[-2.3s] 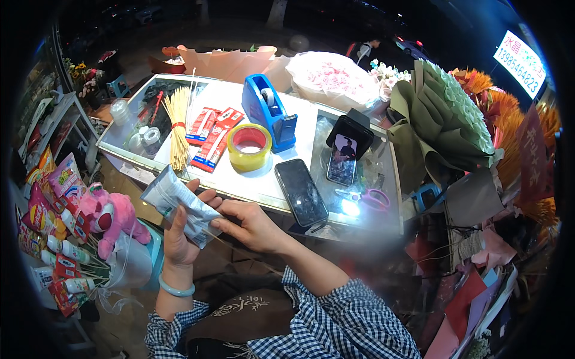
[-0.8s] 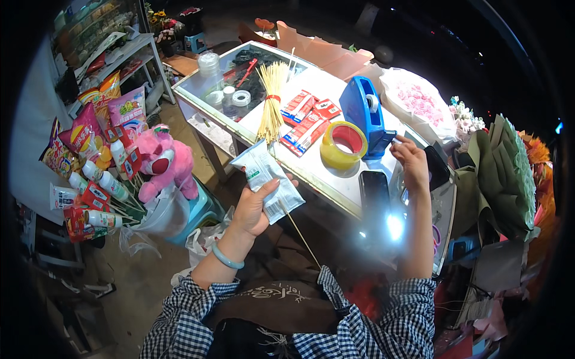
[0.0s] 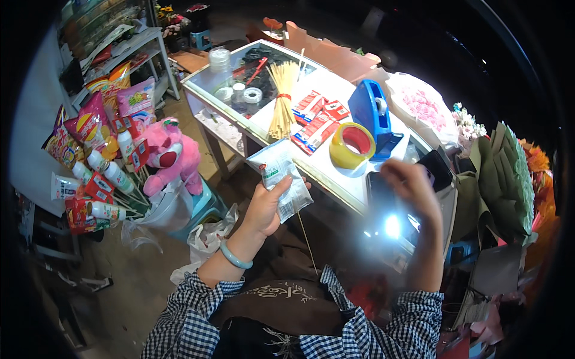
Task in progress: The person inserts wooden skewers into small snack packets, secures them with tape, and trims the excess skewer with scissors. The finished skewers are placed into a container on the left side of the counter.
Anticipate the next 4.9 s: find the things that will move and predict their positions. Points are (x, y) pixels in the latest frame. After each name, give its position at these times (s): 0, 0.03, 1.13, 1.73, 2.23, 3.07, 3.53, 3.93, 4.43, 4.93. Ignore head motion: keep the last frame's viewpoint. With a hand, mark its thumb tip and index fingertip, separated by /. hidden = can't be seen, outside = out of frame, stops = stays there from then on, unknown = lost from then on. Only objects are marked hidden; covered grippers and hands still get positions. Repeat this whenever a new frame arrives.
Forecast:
white snack packet: (280, 179) (283, 180) (271, 178) (263, 175) (259, 178) (254, 173) (253, 169) (259, 172) (266, 172) (285, 175)
wooden skewer: (307, 241) (308, 240) (316, 236) (314, 244) (318, 242) (301, 234) (303, 232) (307, 233) (312, 236) (318, 231)
wooden skewer: hidden hidden hidden hidden hidden hidden (383, 208) (396, 283) (379, 220) (329, 232)
left hand: (286, 177)/(291, 167) (289, 177)/(296, 170) (279, 180)/(282, 165) (281, 187)/(273, 163) (274, 187)/(269, 168) (268, 184)/(265, 169) (269, 180)/(265, 165) (275, 182)/(271, 167) (276, 175)/(276, 165) (296, 177)/(300, 170)
right hand: (392, 171)/(392, 173) (377, 184)/(377, 185) (293, 193)/(302, 193) (310, 147)/(311, 148) (306, 115)/(311, 117) (311, 146)/(315, 154) (404, 227)/(407, 220) (469, 253)/(458, 249) (374, 238)/(375, 219) (333, 240)/(333, 233)

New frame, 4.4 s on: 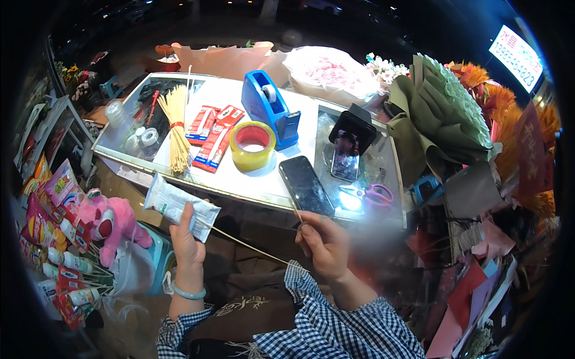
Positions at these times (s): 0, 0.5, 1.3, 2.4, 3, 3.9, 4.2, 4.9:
white snack packet: (181, 206) (195, 203) (205, 206) (211, 209) (208, 209) (185, 194) (186, 160) (141, 169)
wooden skewer: (251, 247) (248, 243) (249, 242) (252, 244) (249, 242) (227, 235) (213, 211) (182, 239)
wooden skewer: (296, 212) (258, 240) (256, 236) (249, 233) (246, 232) (229, 233) (215, 209) (184, 239)
left hand: (190, 206)/(189, 195) (203, 202)/(209, 192) (216, 207)/(220, 196) (231, 219)/(226, 205) (233, 223)/(224, 206) (204, 207)/(204, 197) (190, 194)/(200, 187) (148, 210)/(160, 211)
right hand: (300, 232)/(293, 213) (266, 246)/(262, 239) (261, 240)/(259, 234) (257, 239)/(254, 233) (253, 239)/(251, 233) (249, 249)/(247, 261) (235, 235)/(232, 247) (280, 106)/(290, 97)

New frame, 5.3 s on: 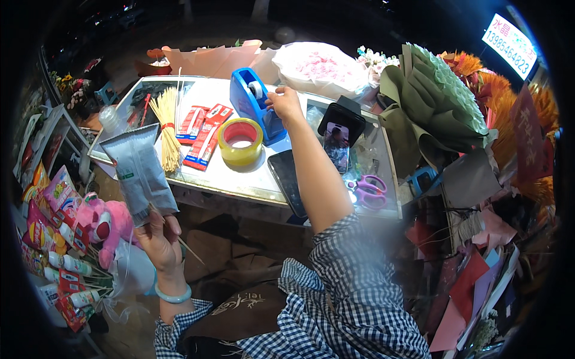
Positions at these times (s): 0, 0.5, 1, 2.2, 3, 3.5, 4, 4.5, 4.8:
white snack packet: (141, 174) (143, 177) (131, 180) (164, 170) (165, 179) (154, 187) (156, 189) (161, 185) (167, 186)
wooden skewer: (183, 242) (184, 235) (183, 237) hidden (221, 243) (219, 241) (217, 240) (215, 238) (238, 259)
wooden skewer: (185, 242) (186, 234) (185, 236) hidden hidden hidden hidden hidden (240, 258)
left hand: (150, 214)/(153, 204) (154, 211)/(158, 200) (149, 216)/(151, 205) (150, 206)/(174, 196) (176, 208)/(175, 195) (170, 208)/(172, 191) (178, 211)/(171, 196) (174, 212)/(174, 199) (175, 214)/(177, 200)
right hand: (268, 93)/(275, 90) (277, 118)/(280, 111) (278, 117)/(280, 120) (239, 170)/(240, 171) (185, 201)/(192, 198) (185, 207)/(187, 204) (193, 218)/(193, 209) (209, 227)/(199, 217) (211, 228)/(196, 215)

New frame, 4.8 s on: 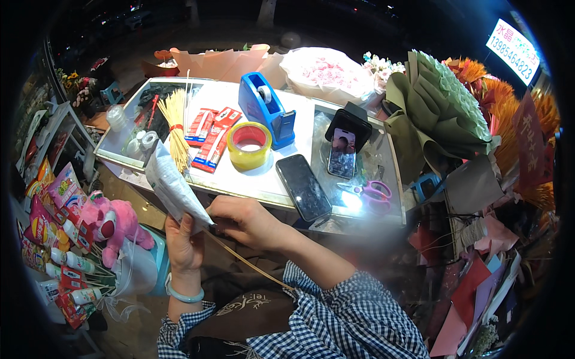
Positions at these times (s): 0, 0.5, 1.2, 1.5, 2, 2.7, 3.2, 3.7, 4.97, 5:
white snack packet: (176, 187) (179, 189) (171, 185) (174, 194) (160, 204) (152, 198) (162, 201) (172, 203) stops
wooden skewer: (245, 261) (248, 261) (269, 254) (273, 246) (279, 233) (235, 236) (243, 250) (242, 251) (258, 218) (258, 218)
wooden skewer: (247, 260) (250, 260) (271, 253) (274, 244) (279, 230) (236, 234) (244, 249) (243, 251) (258, 216) (259, 216)
left hand: (183, 215)/(186, 201) (190, 218)/(192, 199) (191, 215)/(184, 196) (192, 223)/(188, 197) (188, 224)/(173, 204) (177, 218)/(173, 204) (181, 222)/(177, 206) (187, 223)/(182, 207) (197, 216)/(193, 209) (198, 216)/(193, 211)
right hand: (219, 230)/(206, 217) (214, 221)/(206, 206) (207, 222)/(208, 211) (209, 224)/(211, 215) (208, 227)/(208, 221) (295, 115)/(305, 111) (279, 104)/(279, 113) (289, 115)/(287, 118) (215, 222)/(211, 224) (215, 222)/(211, 225)

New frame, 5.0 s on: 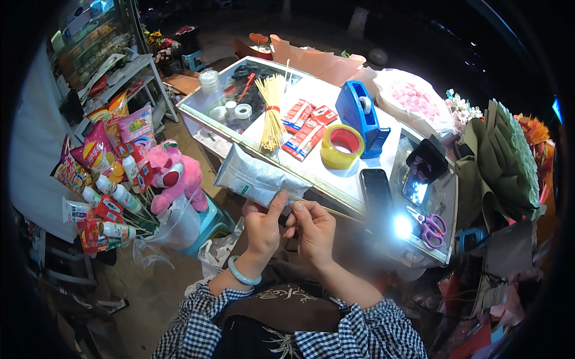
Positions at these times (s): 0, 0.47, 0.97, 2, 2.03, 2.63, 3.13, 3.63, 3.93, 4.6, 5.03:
white snack packet: (261, 178) (251, 192) (228, 186) (200, 179) (200, 182) (222, 168) (241, 157) (249, 158) (247, 157) (239, 155) (240, 150)
wooden skewer: (338, 214) (317, 207) (315, 213) (280, 186) (275, 179) (306, 240) (321, 268) (313, 265) (313, 263) (314, 273) (316, 269)
wooden skewer: (339, 212) (317, 205) (315, 212) (281, 183) (275, 178) (307, 239) (322, 268) (315, 264) (314, 263) (316, 273) (317, 267)
left hand: (282, 195)/(278, 188) (281, 199)/(276, 199) (251, 195)/(251, 191) (226, 180)/(228, 175) (225, 181)/(226, 176) (227, 180)/(228, 167) (251, 181)/(247, 171) (265, 188)/(260, 178) (262, 186)/(258, 176) (254, 179)/(251, 172) (251, 181)/(251, 170)
right hand: (298, 205)/(292, 207) (288, 209)/(280, 210) (271, 219)/(267, 201) (260, 205)/(252, 189) (260, 205)/(251, 190) (269, 213)/(259, 194) (276, 218)/(275, 208) (280, 210)/(270, 200) (275, 204)/(264, 195) (268, 206)/(265, 198) (267, 204)/(264, 191)

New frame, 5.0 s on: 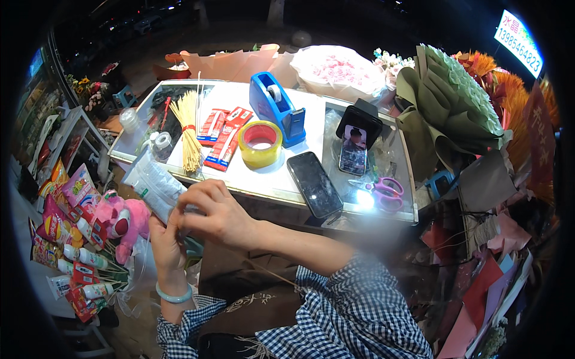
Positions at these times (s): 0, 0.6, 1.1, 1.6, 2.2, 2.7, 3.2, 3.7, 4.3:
white snack packet: (155, 185) (166, 186) (142, 185) (131, 175) (121, 173) (164, 155) (163, 154) (158, 157) (138, 177)
wooden skewer: (270, 273) (233, 255) (201, 237) (203, 242) (199, 243) (214, 220) (227, 234) (227, 237) (233, 224)
wooden skewer: (270, 271) (234, 254) (202, 236) (204, 241) (200, 242) (215, 219) (228, 234) (228, 236) (234, 223)
purple-handled scissors: (380, 189) (380, 189) (380, 189) (380, 189) (380, 189) (380, 189) (378, 186) (377, 188) (287, 269)
left hand: (177, 210)/(176, 198) (199, 224)/(185, 197) (163, 221)/(163, 206) (165, 216)/(167, 210) (158, 209)/(168, 213) (224, 227)/(228, 219) (216, 218)/(221, 218) (217, 225)/(222, 223) (214, 214)/(220, 210)
right hand: (194, 228)/(183, 217) (197, 210)/(196, 173) (216, 246)/(207, 255) (216, 250)/(210, 263) (215, 250)/(212, 265) (235, 243)/(230, 253) (390, 198)/(392, 185) (394, 207)/(391, 180) (284, 284)/(270, 265)

